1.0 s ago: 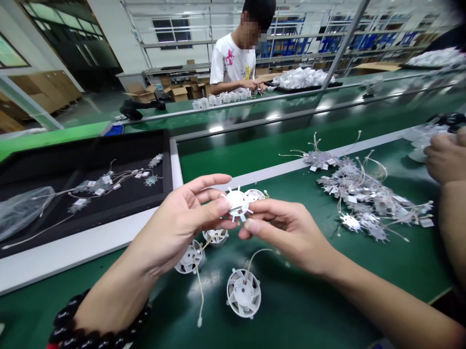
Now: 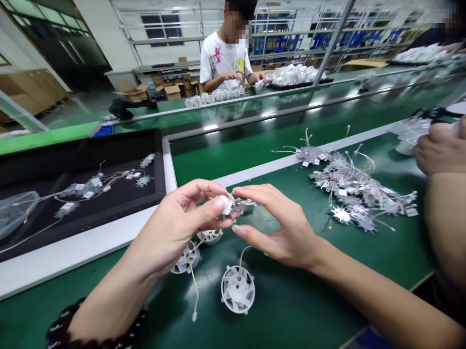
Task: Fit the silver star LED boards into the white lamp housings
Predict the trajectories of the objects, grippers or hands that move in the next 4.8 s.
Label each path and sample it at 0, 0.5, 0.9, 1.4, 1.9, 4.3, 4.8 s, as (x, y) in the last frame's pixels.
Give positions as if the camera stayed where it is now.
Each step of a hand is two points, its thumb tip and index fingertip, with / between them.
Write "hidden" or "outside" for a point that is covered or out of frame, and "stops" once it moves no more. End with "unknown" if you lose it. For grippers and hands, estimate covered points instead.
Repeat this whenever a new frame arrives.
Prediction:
silver star LED board: (237, 206) (238, 210) (234, 220) (236, 244) (230, 227) (251, 254) (266, 258)
round white lamp housing: (237, 289) (237, 289) (237, 289) (237, 289) (237, 289) (243, 270) (243, 269)
left hand: (233, 197)/(227, 197) (243, 218)/(241, 208) (235, 221)/(239, 218) (221, 233)/(241, 240) (237, 231)/(246, 214) (226, 324)/(232, 330) unknown
right hand: (237, 227)/(232, 195) (237, 224)/(241, 205) (236, 234)/(239, 215) (241, 252)/(236, 228) (235, 242)/(236, 219) (256, 255)/(264, 256) (271, 258)/(276, 258)

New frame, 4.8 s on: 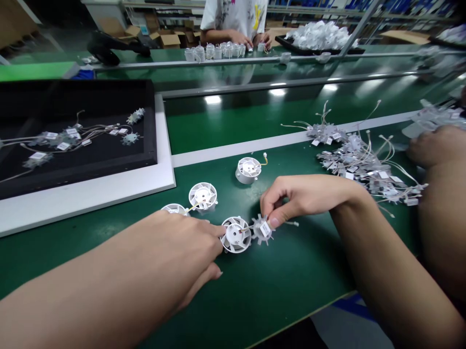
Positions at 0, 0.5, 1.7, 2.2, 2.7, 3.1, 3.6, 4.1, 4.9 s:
silver star LED board: (262, 230) (234, 235) (245, 234) (245, 233) (243, 235) stops
silver star LED board: hidden hidden hidden hidden hidden hidden hidden (337, 193) (228, 168)
round white lamp housing: (234, 238) (235, 237) (244, 237) stops
round white lamp housing: (248, 170) (248, 170) (248, 170) (248, 170) (242, 171) (229, 194) (230, 193) (234, 195) (232, 197)
right hand: (267, 230)/(271, 231) (242, 241)/(255, 237) (251, 240)/(259, 232) (256, 237)/(270, 245) (252, 166)/(250, 170) (245, 184)/(242, 192) (255, 180)/(254, 186) (349, 186)/(344, 194) (253, 177)/(248, 176)

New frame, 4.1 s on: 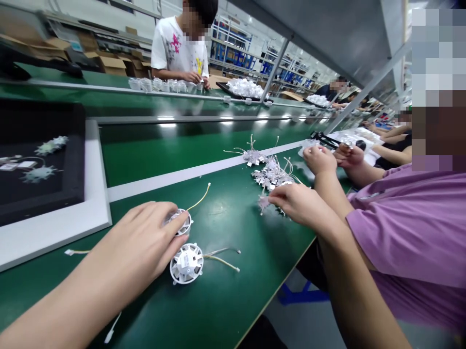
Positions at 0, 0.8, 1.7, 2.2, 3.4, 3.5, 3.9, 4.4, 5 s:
silver star LED board: (265, 204) (168, 199) (177, 214) (174, 216) (178, 241) (180, 248) (178, 257) (169, 218) (175, 210)
left hand: (187, 231)/(188, 222) (169, 202)/(171, 188) (185, 211)/(188, 207) (185, 214)/(182, 205) (185, 245)/(195, 227) (185, 252)/(199, 233) (179, 265)/(204, 251) (179, 215)/(181, 208) (185, 210)/(180, 197)
right hand: (270, 197)/(269, 204) (192, 203)/(189, 202) (181, 209)/(187, 215) (186, 211)/(188, 221) (182, 224)/(199, 254) (184, 238)/(201, 263) (182, 250)/(191, 269) (179, 222)/(179, 229) (179, 213)/(186, 220)

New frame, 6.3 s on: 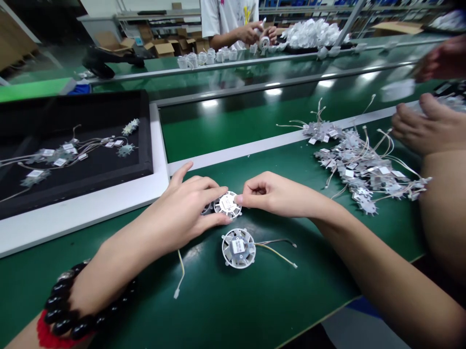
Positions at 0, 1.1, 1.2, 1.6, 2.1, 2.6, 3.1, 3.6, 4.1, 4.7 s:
silver star LED board: (228, 204) (226, 203) (226, 203) (226, 203) (224, 201) (233, 193) (242, 167) stops
silver star LED board: hidden hidden hidden hidden hidden hidden hidden hidden (321, 133) (311, 130)
round white lamp housing: (228, 207) (226, 206) (226, 206) (225, 205) (224, 203) (233, 195) (242, 170) stops
round white lamp housing: hidden hidden hidden hidden hidden (193, 205) (209, 200) (215, 205) stops
left hand: (231, 219)/(227, 197) (231, 219)/(225, 191) (231, 218)/(228, 193) (231, 220)/(229, 194) (231, 214)/(231, 195) (184, 204)/(188, 190) (215, 213)/(217, 191) (218, 216)/(217, 197) (224, 219)/(222, 205) (229, 211)/(232, 194)
right hand: (231, 204)/(251, 210) (234, 201)/(241, 203) (238, 201)/(237, 202) (244, 203)/(240, 211) (244, 203)/(243, 211) (229, 206)/(223, 181) (228, 206)/(220, 199) (237, 194)/(236, 203) (306, 134)/(303, 134) (305, 125)/(310, 129)

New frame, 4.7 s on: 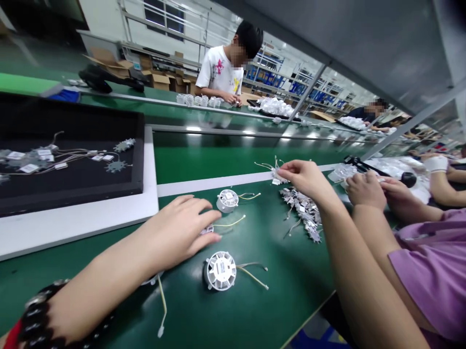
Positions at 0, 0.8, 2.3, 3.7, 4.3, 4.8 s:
silver star LED board: (278, 174) (207, 195) (210, 206) (206, 213) (206, 204) (204, 224)
left hand: (218, 234)/(220, 219) (224, 204)/(213, 191) (215, 210)/(220, 195) (216, 208)/(215, 200) (218, 209)/(212, 196) (203, 233)/(196, 219)
right hand: (275, 171)/(278, 174) (219, 197)/(217, 197) (220, 207)/(220, 224) (212, 219)/(209, 225) (212, 216)/(214, 219) (210, 218)/(216, 227)

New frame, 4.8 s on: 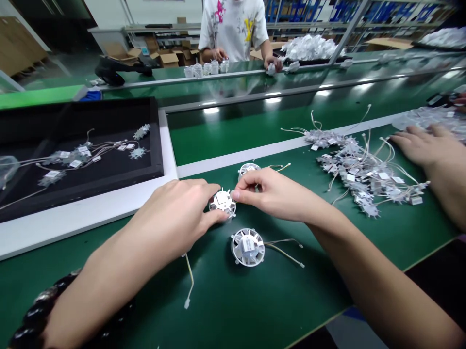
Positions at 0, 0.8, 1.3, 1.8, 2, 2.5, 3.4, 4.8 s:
silver star LED board: (224, 202) (225, 205) (225, 205) (225, 206) (223, 205) (218, 202) (228, 190) (228, 182)
round white lamp housing: (223, 206) (224, 208) (225, 208) (223, 208) (222, 207) (219, 204) (228, 192) (228, 186)
left hand: (224, 211)/(216, 197) (223, 216)/(215, 201) (227, 215)/(216, 199) (226, 212)/(229, 199) stops
right hand: (230, 196)/(238, 204) (232, 201)/(243, 208) (233, 202)/(242, 206) (238, 201)/(239, 210) (237, 197)/(239, 204) (241, 201)/(243, 209) (222, 198)/(216, 188) (296, 134)/(296, 128)

